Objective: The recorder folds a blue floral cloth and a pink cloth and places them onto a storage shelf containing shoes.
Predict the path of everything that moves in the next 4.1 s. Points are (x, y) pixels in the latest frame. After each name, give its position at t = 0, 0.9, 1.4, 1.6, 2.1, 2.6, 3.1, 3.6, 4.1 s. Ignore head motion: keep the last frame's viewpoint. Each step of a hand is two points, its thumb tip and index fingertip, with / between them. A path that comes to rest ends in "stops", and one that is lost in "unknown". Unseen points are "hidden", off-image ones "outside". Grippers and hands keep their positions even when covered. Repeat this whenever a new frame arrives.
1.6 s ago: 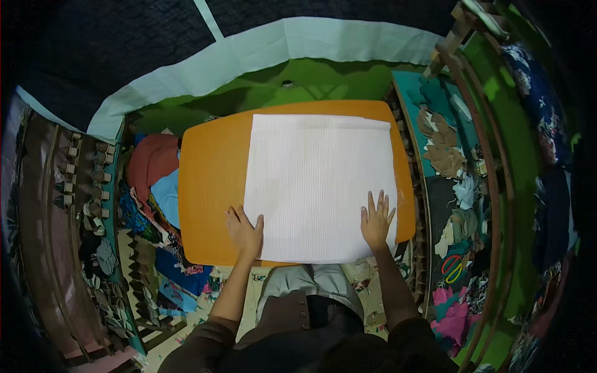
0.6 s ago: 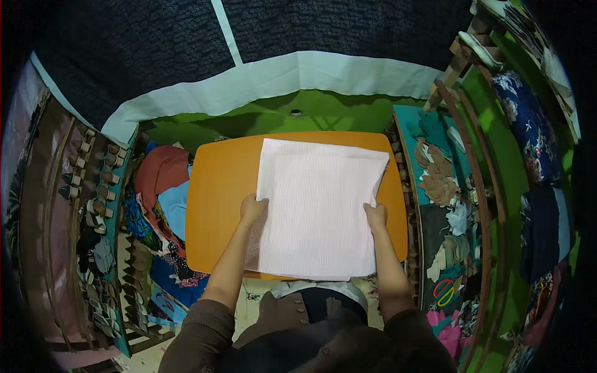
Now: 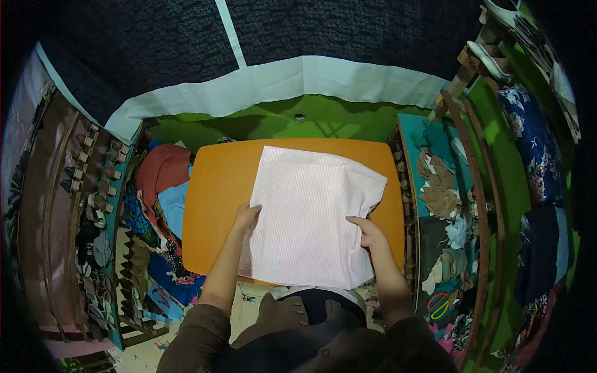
pink striped cloth: (308, 216) (317, 157) (299, 217) (300, 216) (296, 223) (295, 218) stops
left hand: (262, 207)/(263, 201) (236, 150)/(237, 142) (230, 223)/(228, 233) (227, 225)/(224, 230) (238, 213)/(231, 200) (239, 185)/(237, 182) (275, 186)/(273, 172) (261, 188)/(256, 173) (276, 220)/(278, 203)
right hand: (347, 217)/(346, 219) (391, 157)/(390, 146) (358, 247)/(355, 246) (363, 243)/(361, 241) (358, 220)/(364, 209) (351, 185)/(353, 182) (296, 202)/(298, 186) (331, 199)/(338, 184) (323, 229)/(332, 215)

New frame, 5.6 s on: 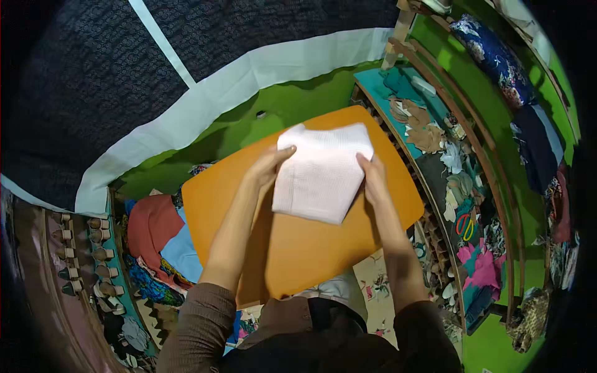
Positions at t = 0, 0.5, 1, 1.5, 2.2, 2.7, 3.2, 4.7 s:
pink striped cloth: (320, 173) (310, 199) (303, 221) (306, 220) (307, 236) (299, 238) (302, 236) (538, 127)
left hand: (296, 150)/(300, 149) (268, 218)/(268, 210) (275, 219)/(261, 211) (283, 217)/(280, 200) (296, 210)/(293, 200) (288, 211)/(285, 205) (280, 223)/(272, 204) (528, 88)/(525, 95)
right hand: (358, 158)/(356, 154) (332, 221)/(331, 220) (331, 224)/(346, 210) (330, 223)/(335, 205) (337, 215)/(336, 202) (330, 217)/(338, 202) (329, 222)/(340, 207) (559, 159)/(556, 148)

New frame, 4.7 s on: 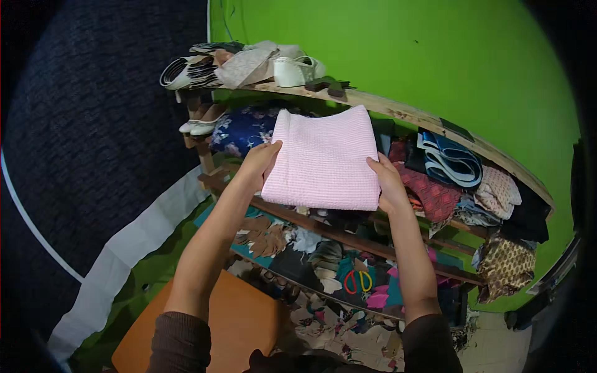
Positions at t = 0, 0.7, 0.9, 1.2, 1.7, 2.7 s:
pink striped cloth: (324, 160) (351, 142) stops
left hand: (282, 143)/(289, 150) (325, 117)/(318, 117) (324, 114)/(311, 112) (346, 141)/(348, 126) (341, 155)/(343, 139) outside
right hand: (368, 159)/(363, 152) (388, 135)/(397, 128) (387, 136)/(397, 130) (362, 143)/(378, 126) (354, 156)/(366, 139) outside

